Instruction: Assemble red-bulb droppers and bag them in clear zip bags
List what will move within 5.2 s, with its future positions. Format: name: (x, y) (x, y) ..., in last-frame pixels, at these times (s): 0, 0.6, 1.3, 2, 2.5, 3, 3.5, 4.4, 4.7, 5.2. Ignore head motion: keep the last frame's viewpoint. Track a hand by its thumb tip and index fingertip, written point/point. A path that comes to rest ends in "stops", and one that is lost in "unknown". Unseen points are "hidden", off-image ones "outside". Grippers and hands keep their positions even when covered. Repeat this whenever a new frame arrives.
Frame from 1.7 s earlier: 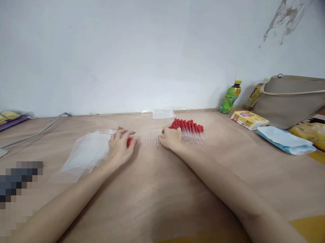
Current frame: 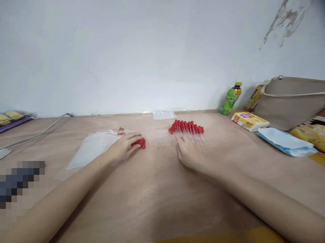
red rubber bulb: hidden (141, 142) (154, 161) (155, 158) (156, 164) (155, 165) (155, 163) (170, 128) (170, 129) hidden
clear dropper tube: (176, 139) (174, 149) (166, 156) (164, 158) (165, 162) (164, 164) (164, 162) (172, 137) hidden hidden
left hand: (140, 144)/(144, 140) (139, 141)/(142, 140) (156, 163)/(156, 158) (158, 159)/(159, 161) (158, 166)/(161, 167) (159, 167)/(161, 167) (158, 165)/(161, 161) (155, 164)/(157, 162) (155, 163)/(157, 161) (153, 160)/(155, 158)
right hand: (180, 146)/(175, 141) (179, 152)/(175, 152) (175, 157)/(172, 157) (171, 159)/(167, 160) (172, 160)/(167, 161) (169, 162)/(169, 165) (167, 162)/(168, 168) (171, 132)/(177, 135) (171, 137)/(172, 137) (173, 135)/(176, 137)

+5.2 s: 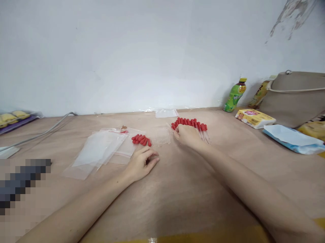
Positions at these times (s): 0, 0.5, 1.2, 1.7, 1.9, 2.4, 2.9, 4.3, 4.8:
red rubber bulb: hidden (150, 143) (152, 152) (159, 156) (159, 156) (159, 155) (160, 161) (177, 123) (173, 127)
clear dropper tube: (171, 128) (173, 156) (175, 153) (170, 154) (170, 154) (169, 155) (170, 159) (181, 133) (177, 136)
left hand: (156, 157)/(158, 156) (151, 147)/(150, 146) (153, 154)/(155, 151) (160, 159)/(160, 158) (160, 159)/(160, 157) (161, 157)/(163, 157) (163, 162)/(166, 162) (159, 165)/(165, 157) (159, 165)/(165, 157)
right hand: (176, 132)/(178, 134) (182, 157)/(184, 155) (180, 153)/(181, 154) (177, 156)/(174, 156) (177, 156)/(174, 157) (176, 158)/(173, 159) (177, 157)/(172, 158) (180, 127)/(182, 133) (177, 127)/(181, 130)

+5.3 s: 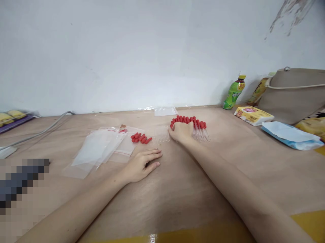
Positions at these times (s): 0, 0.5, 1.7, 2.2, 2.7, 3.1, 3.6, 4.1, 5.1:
red rubber bulb: hidden (147, 141) (154, 151) (157, 153) (157, 156) (157, 159) (156, 157) (177, 116) (168, 126)
clear dropper tube: hidden hidden (167, 150) (166, 153) (166, 154) (166, 158) (163, 157) (181, 128) hidden
left hand: (159, 164)/(164, 155) (148, 143)/(149, 138) (157, 153)/(158, 151) (159, 154)/(161, 153) (160, 158)/(162, 159) (161, 161)/(161, 160) (160, 159)/(161, 157) (157, 156)/(158, 156) (157, 156)/(158, 156)
right hand: (171, 128)/(175, 131) (168, 132)/(170, 135) (174, 152)/(170, 151) (172, 155)/(168, 155) (173, 154)/(168, 155) (170, 157)/(169, 159) (167, 156)/(169, 161) (180, 125)/(182, 130) (168, 128)/(171, 132)

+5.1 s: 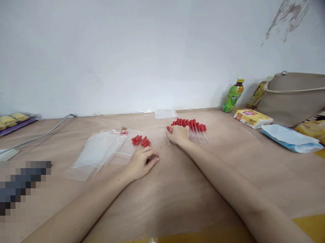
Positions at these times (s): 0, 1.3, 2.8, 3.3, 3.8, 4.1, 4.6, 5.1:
red rubber bulb: hidden (151, 146) (158, 161) (158, 161) (161, 158) (178, 123) (169, 127) hidden
clear dropper tube: hidden (175, 142) (167, 159) (167, 160) (169, 160) (180, 133) (171, 135) hidden
left hand: (158, 159)/(159, 159) (149, 148)/(154, 141) (162, 163)/(164, 162) (162, 164)/(163, 163) (159, 160)/(161, 145) (158, 160)/(159, 159) (156, 160)/(158, 158) (151, 148)/(152, 146)
right hand: (168, 131)/(172, 135) (179, 146)/(175, 144) (174, 157)/(171, 158) (171, 159)/(174, 165) (173, 159)/(175, 163) (178, 134)/(180, 139) (170, 131)/(174, 134) (164, 136)/(167, 137)

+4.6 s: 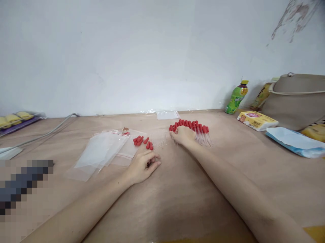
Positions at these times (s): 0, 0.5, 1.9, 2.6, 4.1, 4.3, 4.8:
red rubber bulb: (151, 146) (151, 145) (157, 155) (162, 160) (168, 149) (174, 128) (171, 129)
clear dropper tube: hidden (163, 142) (169, 154) (169, 158) (177, 152) (179, 137) (174, 137)
left hand: (158, 161)/(159, 160) (152, 149)/(153, 147) (158, 156)/(159, 155) (161, 161)/(164, 161) (161, 160)/(163, 151) (162, 161)/(163, 160) (161, 161)/(163, 160)
right hand: (172, 132)/(176, 135) (166, 137)/(169, 138) (177, 157)/(176, 158) (175, 159)/(174, 160) (183, 155)/(184, 160) (181, 134)/(184, 140) (175, 131)/(178, 135)

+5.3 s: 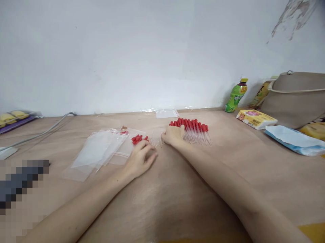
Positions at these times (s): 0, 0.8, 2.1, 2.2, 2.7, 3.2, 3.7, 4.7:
red rubber bulb: (148, 144) (158, 158) (158, 157) (159, 159) (160, 161) (160, 163) (163, 155) (170, 126)
clear dropper tube: (162, 140) (174, 139) (167, 156) (168, 158) (168, 160) (168, 161) (171, 157) hidden
left hand: (155, 153)/(156, 151) (157, 158)/(157, 157) (161, 159)/(163, 159) (161, 160)/(164, 160) (162, 163)/(164, 163) (164, 165)/(165, 164) (159, 159)/(161, 150) (159, 160)/(161, 159)
right hand: (164, 133)/(167, 135) (175, 142)/(173, 140) (173, 160)/(168, 157) (173, 161)/(168, 158) (175, 160)/(170, 160) (171, 161)/(172, 165) (175, 157)/(175, 162) (167, 130)/(171, 134)

